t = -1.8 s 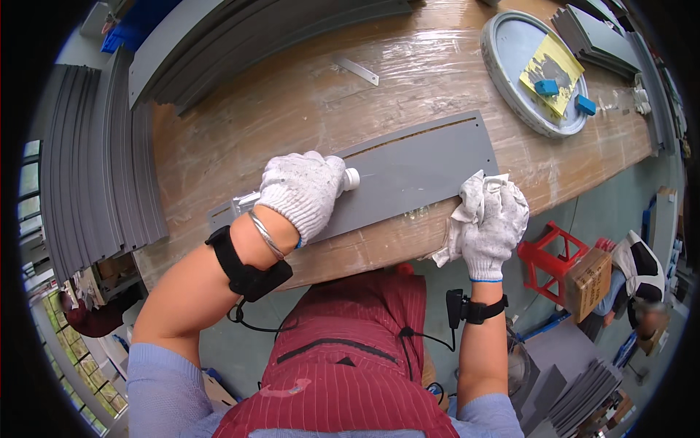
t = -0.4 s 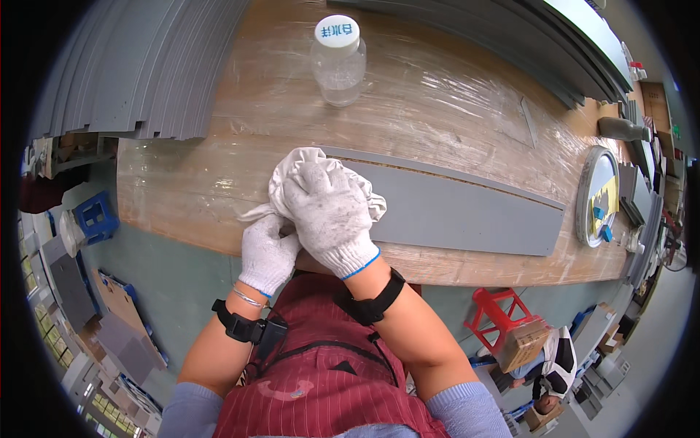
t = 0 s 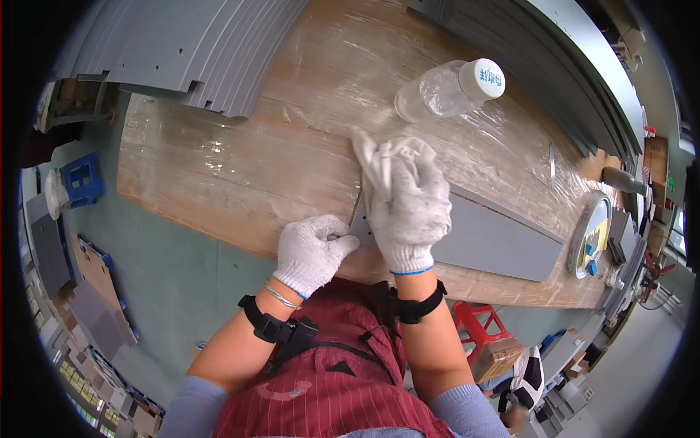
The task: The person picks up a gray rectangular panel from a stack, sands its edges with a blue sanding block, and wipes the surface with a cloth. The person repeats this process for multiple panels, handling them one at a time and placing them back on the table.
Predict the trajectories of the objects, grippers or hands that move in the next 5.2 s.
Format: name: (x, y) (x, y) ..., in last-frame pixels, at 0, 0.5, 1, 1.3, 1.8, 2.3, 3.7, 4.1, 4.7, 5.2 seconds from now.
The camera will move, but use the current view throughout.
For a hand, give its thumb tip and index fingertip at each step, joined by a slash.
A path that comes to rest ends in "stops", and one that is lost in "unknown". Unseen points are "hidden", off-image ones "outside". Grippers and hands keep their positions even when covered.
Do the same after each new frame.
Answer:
white wiping cloth: (396, 170) (378, 176) (458, 219) (533, 223) (484, 216) (445, 231) (396, 313) (415, 325) (411, 188) (519, 265)
gray grooved rectangular panel: (472, 234) (463, 229) (490, 237) (494, 237) (494, 238) (489, 230) (475, 289) (479, 305) (469, 252) (476, 253)
left hand: (354, 240)/(345, 237) (349, 243)/(341, 241) (361, 202)/(361, 169) (387, 196)/(381, 152) (375, 192)/(375, 149) (369, 183)/(369, 142) (353, 271)/(390, 257) (372, 286)/(408, 280) (344, 206)/(353, 186) (325, 163)/(326, 168)
right hand: (402, 189)/(400, 166) (381, 198)/(387, 174) (450, 242)/(467, 220) (536, 230)/(551, 219) (510, 237)/(527, 222) (487, 259)/(505, 242) (442, 297)/(424, 286) (460, 312)/(449, 305) (424, 234)/(458, 208) (516, 286)/(528, 276)

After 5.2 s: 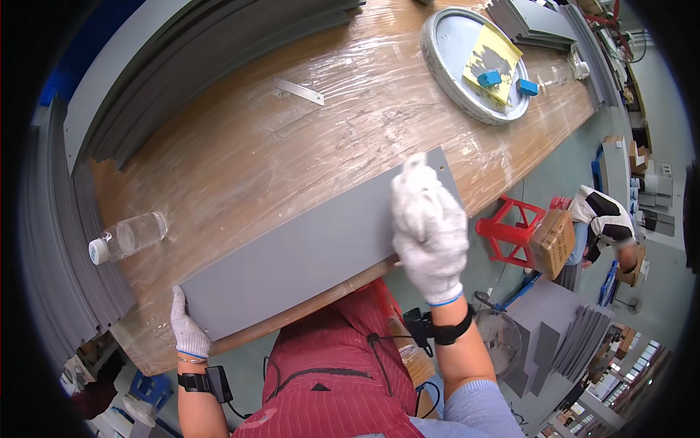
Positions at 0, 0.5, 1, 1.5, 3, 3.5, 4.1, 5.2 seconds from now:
white wiping cloth: (419, 192) (514, 178) (367, 185) (271, 329) (320, 70) stops
gray grooved rectangular panel: (317, 246) (323, 249) (287, 265) (265, 276) (319, 255) (320, 254) (191, 320) (162, 345)
blue sanding block: (489, 79) (489, 79) (489, 79) (489, 79) (498, 83) (534, 71) (224, 351) (78, 237)
left hand: (177, 286)/(192, 281) (175, 288)/(189, 282) (160, 293)/(206, 278) (161, 293)/(202, 276) (175, 290)/(195, 287) (167, 292)/(197, 285) (108, 321)/(169, 280) (121, 331)/(151, 299)
right hand: (405, 232)/(413, 207) (512, 184)/(516, 169) (349, 209)/(354, 172) (261, 346)/(237, 329) (495, 81)/(508, 73) (529, 70)/(534, 64) (247, 369)/(207, 312) (93, 258)/(68, 224)

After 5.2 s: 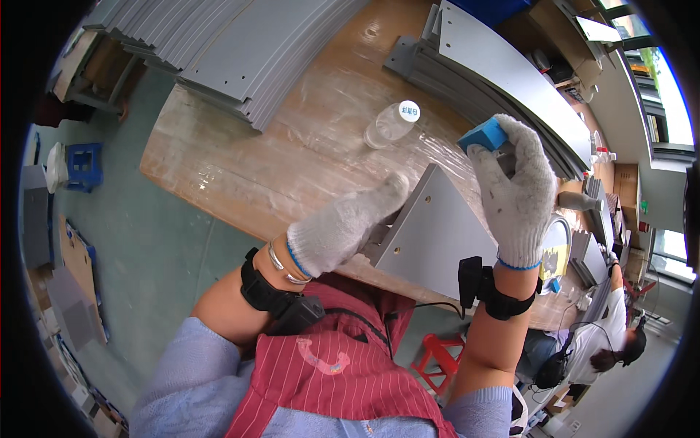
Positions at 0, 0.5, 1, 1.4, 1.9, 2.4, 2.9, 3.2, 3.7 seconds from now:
gray grooved rectangular panel: (443, 241) (451, 238) (457, 249) (449, 257) (403, 249) (401, 255) (400, 256) (407, 256) (465, 237)
blue sanding block: (483, 137) (470, 178) (493, 216) (509, 235) (549, 280) (548, 270) (549, 279) (555, 284) (573, 271)
left hand: (406, 189)/(427, 202) (422, 232)/(423, 196) (415, 235)/(415, 199) (380, 208)/(382, 172) (333, 175)/(328, 145) (345, 183)/(333, 154) (340, 183)/(326, 154) (338, 169)/(333, 153) (358, 131)/(405, 176)
right hand: (474, 156)/(494, 127) (469, 183)/(486, 166) (491, 215)/(508, 203) (501, 240)/(513, 234) (550, 277)/(555, 280) (547, 268)/(554, 269) (547, 275)/(552, 278) (558, 281)/(558, 281) (581, 277)/(579, 258)

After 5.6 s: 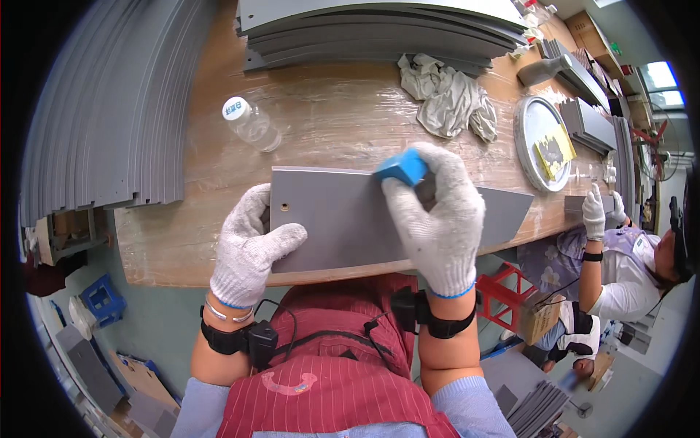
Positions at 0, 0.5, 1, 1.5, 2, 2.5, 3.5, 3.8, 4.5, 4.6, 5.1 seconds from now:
gray grooved rectangular panel: (399, 222) (399, 213) (388, 211) (393, 213) (399, 233) (396, 235) (399, 212) (403, 203) (409, 205) (411, 206) (431, 215)
blue sanding block: (400, 169) (443, 169) (509, 184) (545, 225) (530, 253) (530, 264) (493, 319) (490, 308) (482, 296) (471, 288) (473, 278)
left hand: (306, 229)/(295, 189) (273, 215)/(257, 175) (253, 194)/(237, 156) (267, 182)/(256, 147) (338, 144)/(331, 127) (334, 139)/(328, 123) (328, 127)/(328, 114) (329, 123)/(330, 111) (335, 127)/(336, 115) (337, 131)/(338, 120) (338, 162)/(342, 153)
right hand: (400, 181)/(415, 158) (444, 179)/(460, 161) (509, 191)/(522, 180) (550, 229)/(549, 225) (527, 255)/(535, 253) (531, 266)/(533, 267) (495, 315)/(496, 318) (493, 308)/(489, 309) (478, 292)/(488, 301) (469, 287)/(483, 294) (469, 275)/(484, 281)

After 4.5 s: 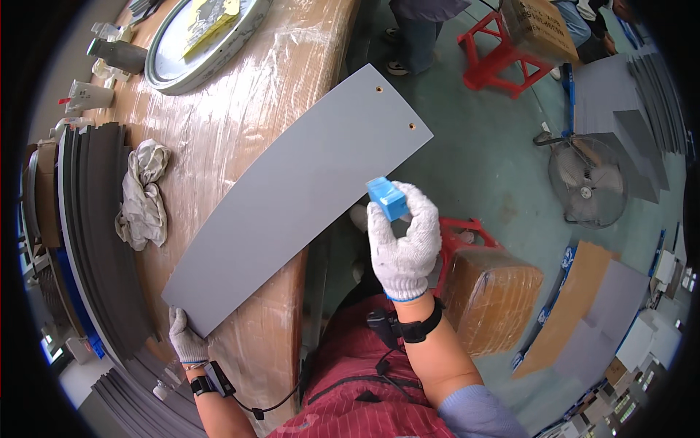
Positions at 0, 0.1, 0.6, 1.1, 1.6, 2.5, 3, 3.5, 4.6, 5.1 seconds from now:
gray grooved rectangular panel: (290, 200) (290, 202) (287, 198) (278, 239) (211, 322) (183, 398) (171, 427) outside (153, 422) (159, 414)
blue sanding block: (387, 198) (348, 233) (312, 244) (283, 325) (243, 383) outside outside outside outside (103, 387)
left hand: (178, 309)/(178, 294) (180, 311)/(180, 295) (198, 321)/(198, 306) (217, 335)/(221, 319) (212, 368)/(210, 348) (196, 398)/(195, 384) outside/(167, 414) outside (160, 429)/(139, 398) (161, 425)/(148, 389)
right hand: (377, 203)/(405, 185) (351, 229)/(374, 206) (309, 246)/(324, 226) (285, 328)/(278, 317) (251, 383)/(232, 383) outside outside outside outside (110, 392)/(98, 384)

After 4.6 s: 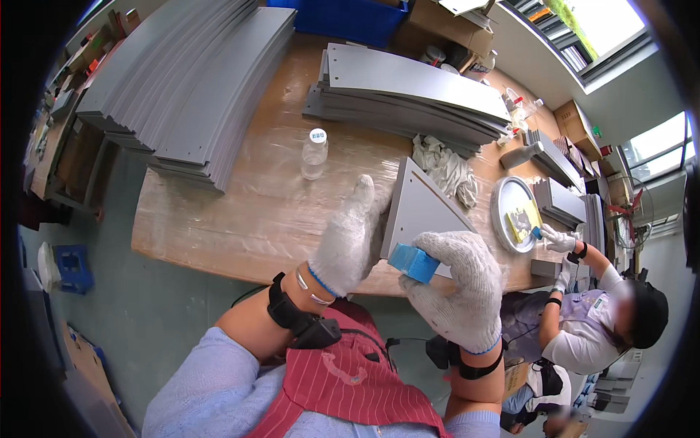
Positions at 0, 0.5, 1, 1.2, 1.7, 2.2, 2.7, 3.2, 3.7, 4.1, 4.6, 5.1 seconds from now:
gray grooved rectangular panel: (430, 219) (421, 220) (421, 230) (424, 230) (433, 236) (435, 263) (416, 260) (398, 267) (383, 271) (383, 273) (381, 279) (387, 268)
blue sanding block: (415, 262) (429, 119) (436, 170) (448, 189) (468, 215) (427, 201) (470, 262) (469, 282) (461, 271) (490, 318) (481, 334) (493, 316)
left hand: (359, 170)/(419, 186) (397, 203)/(405, 188) (389, 236)/(395, 195) (386, 237)/(394, 196) (378, 229)/(376, 197) (375, 225)/(375, 202) (363, 208)/(364, 191) (353, 194)/(354, 179) (345, 186)/(346, 171) (345, 185)/(345, 171) (341, 190)/(339, 175) (344, 181)/(337, 171)
right hand: (409, 278)/(422, 245) (425, 131)/(434, 116) (427, 181)/(448, 158) (442, 194)/(457, 179) (463, 218)/(477, 209) (423, 206)/(431, 200) (466, 262)/(473, 261) (465, 283)/(471, 281) (459, 274)/(466, 272) (488, 318)/(493, 319) (485, 336)/(481, 334) (495, 317)/(494, 317)

